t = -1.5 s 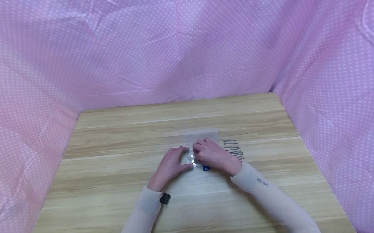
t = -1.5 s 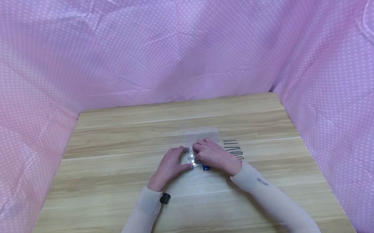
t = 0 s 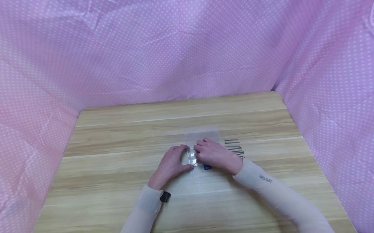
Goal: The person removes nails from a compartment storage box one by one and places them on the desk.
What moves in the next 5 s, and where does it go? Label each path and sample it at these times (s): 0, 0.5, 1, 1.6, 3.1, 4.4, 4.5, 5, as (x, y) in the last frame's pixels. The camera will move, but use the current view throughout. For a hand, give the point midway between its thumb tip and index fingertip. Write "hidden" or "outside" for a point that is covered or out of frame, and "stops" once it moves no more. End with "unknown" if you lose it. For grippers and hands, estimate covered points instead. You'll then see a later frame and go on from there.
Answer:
dark metal nail: (196, 161) (196, 162) (198, 162) (202, 158) (229, 163) (238, 169) stops
right hand: (200, 157) (200, 157) (203, 157) (208, 157) (234, 163) (243, 170) stops

